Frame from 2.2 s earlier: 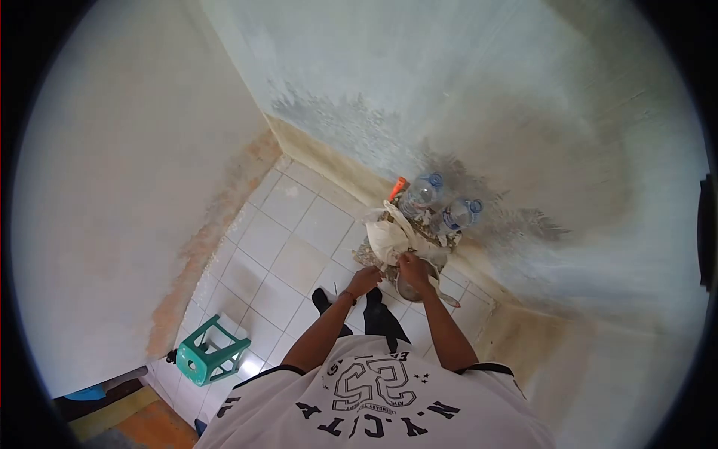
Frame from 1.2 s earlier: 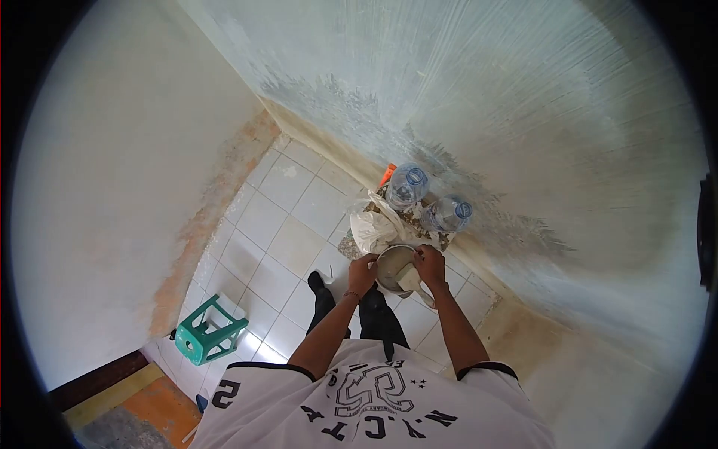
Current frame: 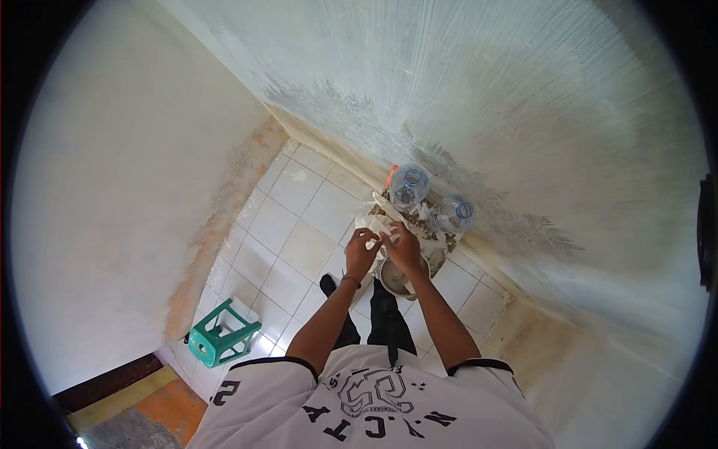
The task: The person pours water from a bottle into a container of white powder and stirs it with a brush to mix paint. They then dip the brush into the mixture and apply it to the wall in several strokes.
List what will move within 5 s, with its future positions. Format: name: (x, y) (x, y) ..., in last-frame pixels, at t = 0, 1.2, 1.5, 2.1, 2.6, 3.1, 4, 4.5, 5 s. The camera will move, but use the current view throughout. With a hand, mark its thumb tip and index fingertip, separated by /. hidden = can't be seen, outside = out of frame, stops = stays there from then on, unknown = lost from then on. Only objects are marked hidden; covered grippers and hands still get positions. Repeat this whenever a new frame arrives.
white plastic bag of powder: (376, 231) (330, 243) (305, 264) (356, 320) (373, 327) (374, 324) (378, 317) stops
left hand: (382, 243)/(377, 239) (345, 248)/(339, 230) (305, 259)/(294, 241) (361, 322)/(366, 319) (381, 321)/(387, 326) (382, 316)/(389, 320) (384, 309)/(388, 314) stops
right hand: (386, 235)/(391, 227) (325, 243)/(319, 239) (282, 275)/(280, 270) (373, 275)/(365, 273) (393, 278)/(385, 281) (390, 278)/(383, 283) stops

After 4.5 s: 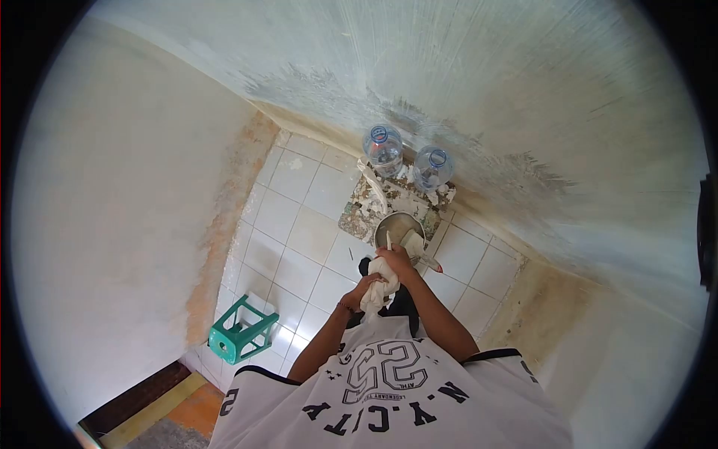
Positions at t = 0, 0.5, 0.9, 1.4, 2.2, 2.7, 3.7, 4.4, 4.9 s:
left hand: (381, 275)/(387, 281) (383, 276)/(389, 280) (380, 285)/(385, 283) (381, 287)/(385, 282) (380, 303)/(383, 276) (381, 281)/(384, 277) (381, 281)/(386, 284) (381, 284)/(386, 285) (381, 278)/(387, 279)

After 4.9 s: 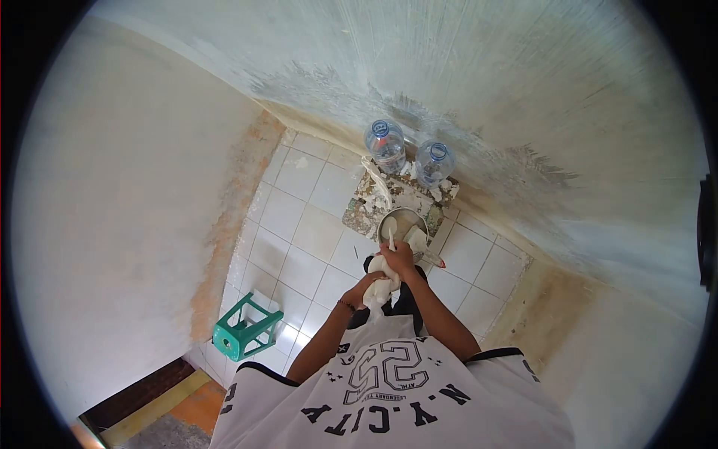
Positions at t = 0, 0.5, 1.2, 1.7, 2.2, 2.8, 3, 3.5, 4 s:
white plastic bag of powder: (381, 283) (383, 282) (383, 282) (383, 284) (384, 284) (384, 276) (376, 267) (358, 212) (370, 201)
left hand: (383, 274)/(389, 275) (386, 271)/(393, 274) (384, 273)/(390, 275) (387, 287)/(392, 284) (390, 286)/(396, 288) (393, 276)/(397, 268) (386, 269)/(386, 252) (367, 219)/(368, 201) (371, 211)/(370, 187)
right hand: (382, 246)/(381, 248) (386, 243)/(384, 246) (384, 243)/(383, 246) (385, 246)/(382, 247) (392, 239)/(389, 244) (393, 238)/(389, 237) (384, 229)/(377, 226) (363, 190)/(359, 190) (365, 202)/(367, 204)

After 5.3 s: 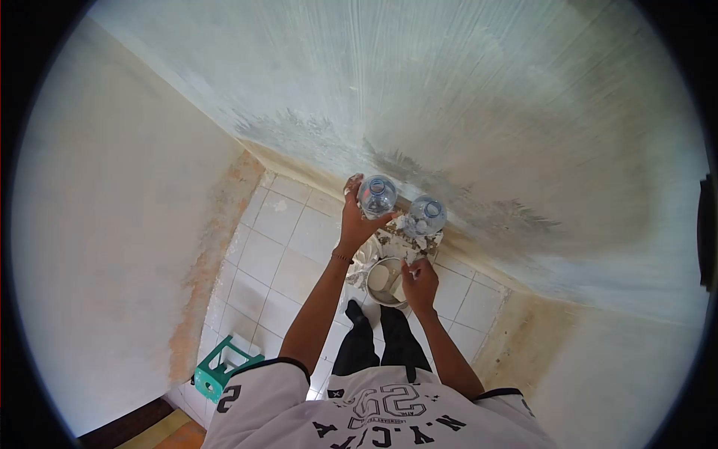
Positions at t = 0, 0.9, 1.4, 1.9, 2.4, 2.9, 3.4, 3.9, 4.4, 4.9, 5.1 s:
clear plastic water bottle: (377, 198) (330, 244) (347, 319) (350, 321) (349, 319) (347, 318) (354, 311) stops
left hand: (396, 215)/(359, 177) (357, 262)/(309, 208) (368, 342)/(325, 292) (324, 326)/(344, 321) (319, 331)/(332, 328) (313, 331)/(323, 329) (367, 330)/(355, 294) (370, 323)/(356, 295) (370, 324)/(357, 301) stops
right hand: (403, 265)/(412, 269) (349, 283)/(375, 233) (333, 325)/(344, 298) (356, 312)/(362, 295) (368, 290)/(364, 284) (376, 285)/(371, 285) (379, 283)/(373, 283) (376, 282)/(372, 283) (376, 282)/(370, 287) (375, 283)/(371, 291) (376, 284)/(371, 293)

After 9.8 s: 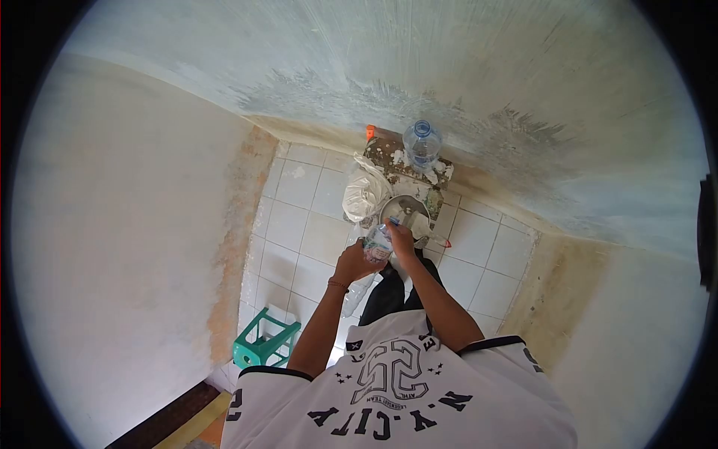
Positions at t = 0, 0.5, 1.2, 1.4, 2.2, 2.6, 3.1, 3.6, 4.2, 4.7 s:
round metal mixing pot: (405, 220) (405, 220) (405, 220) (405, 220) (405, 220) (405, 220) (405, 220) (402, 221) (369, 225) (322, 247)
paint brush with red-tipped handle: (429, 232) (429, 232) (429, 232) (429, 232) (429, 232) (429, 232) (425, 225) (424, 212) (395, 218) (304, 234)
clear plastic water bottle: (372, 254) (372, 255) (348, 257) (348, 247) (360, 131) (374, 130) stops
left hand: (386, 265)/(367, 247) (387, 265)/(367, 246) (371, 265)/(346, 248) (368, 254)/(343, 236) (384, 137)/(355, 124) (395, 137)/(364, 117) (376, 220)/(362, 220) (388, 236)/(387, 233) (345, 240)/(343, 230) (281, 248)/(300, 237)
right hand: (386, 218)/(384, 233) (383, 220)/(383, 231) (357, 267)/(368, 238) (357, 266)/(369, 232) (426, 226)/(432, 219) (443, 230)/(452, 222) (426, 232)/(437, 231) (426, 203)/(431, 198) (395, 215)/(399, 214) (292, 242)/(302, 226)

